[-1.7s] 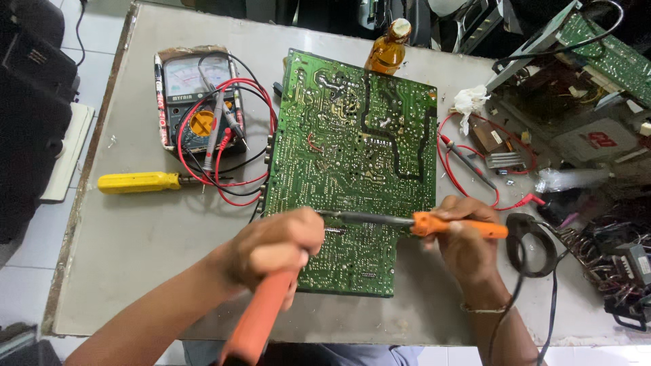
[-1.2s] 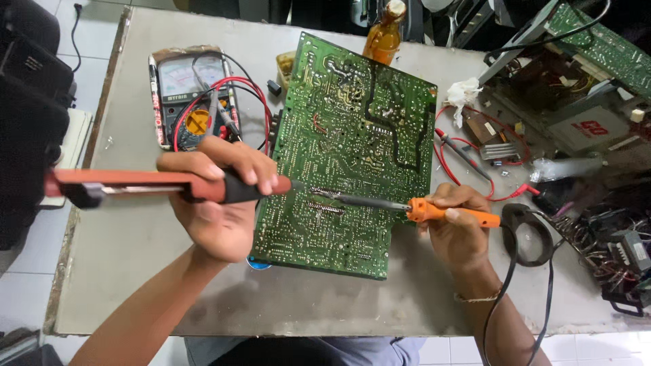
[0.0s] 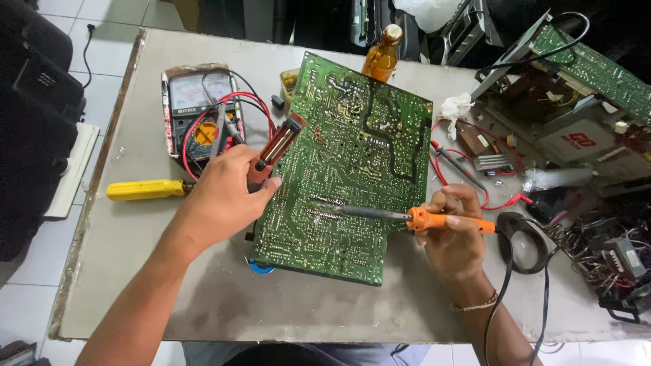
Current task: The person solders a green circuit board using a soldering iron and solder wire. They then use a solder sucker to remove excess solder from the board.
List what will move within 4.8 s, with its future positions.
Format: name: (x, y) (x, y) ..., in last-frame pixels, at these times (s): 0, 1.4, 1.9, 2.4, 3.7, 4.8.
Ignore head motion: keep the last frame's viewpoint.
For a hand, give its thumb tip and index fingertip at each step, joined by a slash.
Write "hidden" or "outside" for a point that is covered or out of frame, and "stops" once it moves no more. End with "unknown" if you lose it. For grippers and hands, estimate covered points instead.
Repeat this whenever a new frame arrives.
orange soldering iron: (415, 219) (410, 206) (410, 205) (410, 210) (410, 211) (417, 213)
red solder sucker: (271, 157) (286, 92) (285, 100) (282, 90) (304, 107) (311, 122)
left hand: (272, 177)/(267, 180) (274, 64)/(298, 69) (274, 68)/(296, 75) (248, 43)/(285, 44) (299, 80)/(324, 73) (319, 124)/(330, 123)
right hand: (450, 221)/(447, 197) (434, 202)/(434, 203) (433, 203)/(433, 205) (435, 210)/(435, 210) (435, 212)/(435, 209) (445, 210)/(440, 207)

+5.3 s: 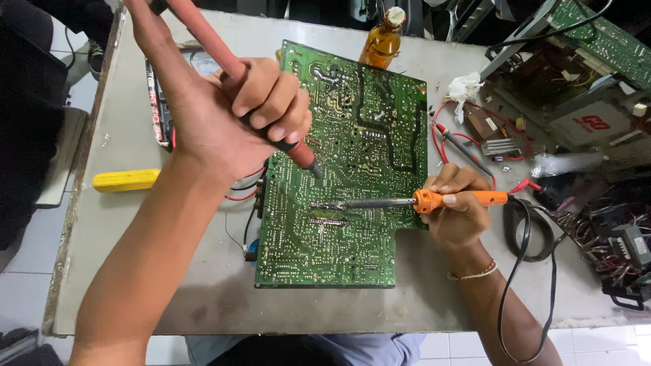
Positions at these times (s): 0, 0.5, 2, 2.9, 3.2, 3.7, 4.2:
red solder sucker: (240, 81) (268, 91) (325, 115) (247, 94) (263, 91) (313, 105) (318, 116)
left hand: (136, 5)/(229, 110) (252, 43)/(287, 54) (332, 120)/(345, 124) (195, 23)/(254, 94) (243, 40)/(279, 51) (321, 96)/(341, 70) (324, 106)/(343, 98)

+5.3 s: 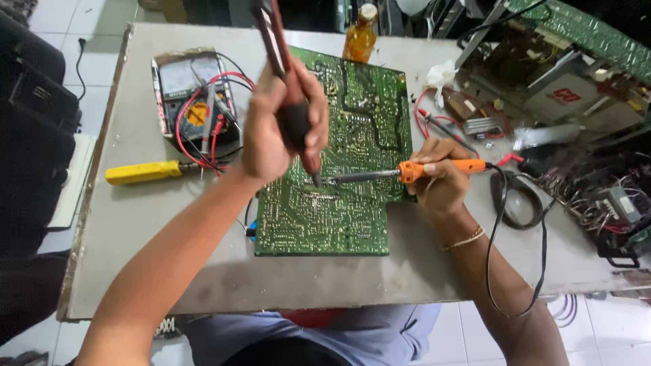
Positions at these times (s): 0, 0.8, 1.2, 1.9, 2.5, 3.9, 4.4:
red solder sucker: (291, 91) (245, 81) (277, 71) (294, 91) (291, 90) (229, 76) (256, 86)
left hand: (286, 83)/(306, 91) (227, 45)/(272, 41) (260, 48)/(286, 33) (303, 90)/(312, 98) (294, 84)/(315, 92) (111, 11)/(240, 109) (234, 27)/(276, 57)

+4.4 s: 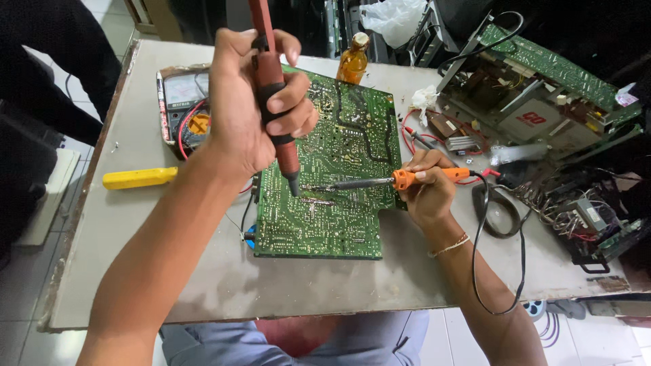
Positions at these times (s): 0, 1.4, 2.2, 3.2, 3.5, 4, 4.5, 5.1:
red solder sucker: (272, 89) (310, 101) (258, 90) (318, 101) (315, 106) (256, 79) (252, 92) (317, 95)
left hand: (258, 38)/(291, 66) (312, 93)/(328, 94) (240, 52)/(259, 99) (326, 99)/(339, 107) (321, 100)/(335, 116) (186, 23)/(246, 100) (232, 46)/(279, 65) (328, 99)/(331, 100)

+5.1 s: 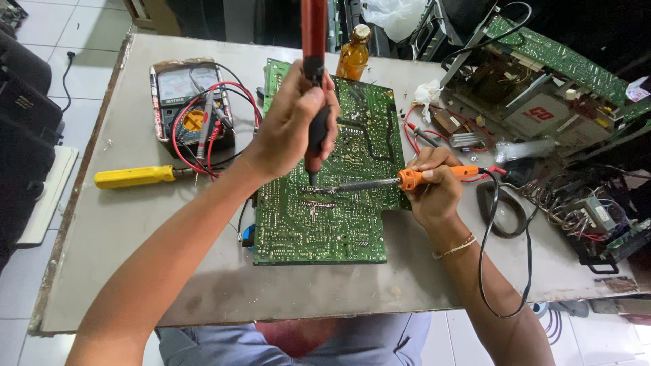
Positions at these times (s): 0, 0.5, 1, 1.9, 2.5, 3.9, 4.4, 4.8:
red solder sucker: (314, 89) (318, 96) (309, 94) (225, 77) (295, 79) (228, 70) (227, 77) (283, 87)
left hand: (326, 94)/(330, 95) (333, 96)/(335, 105) (319, 93)/(329, 108) (203, 16)/(243, 38) (301, 68)/(308, 67) outside/(206, 83) (179, 7)/(269, 14) (279, 58)/(292, 53)

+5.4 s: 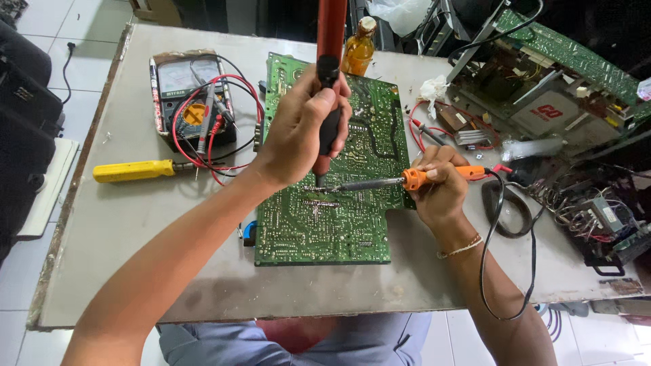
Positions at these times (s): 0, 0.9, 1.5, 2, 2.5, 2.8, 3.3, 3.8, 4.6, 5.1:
red solder sucker: (328, 89) (285, 71) (233, 67) (219, 73) (275, 71) (312, 78) (314, 91) (318, 98) (324, 105) (242, 69)
left hand: (335, 94)/(345, 100) (273, 46)/(304, 63) (125, 1)/(211, 87) outside/(233, 22) (257, 38)/(277, 38) (323, 77)/(330, 62) (322, 89)/(335, 89) (326, 100)/(336, 104) (333, 108)/(346, 113) (170, 14)/(243, 76)
right hand: (429, 174)/(434, 180) (437, 172)/(439, 175) (436, 174)/(440, 176) (435, 175)/(437, 177) (433, 175)/(434, 177) (432, 176)/(435, 178) (433, 176)/(435, 178) (434, 175)/(437, 175) (444, 171)/(444, 172) (440, 173)/(442, 172)

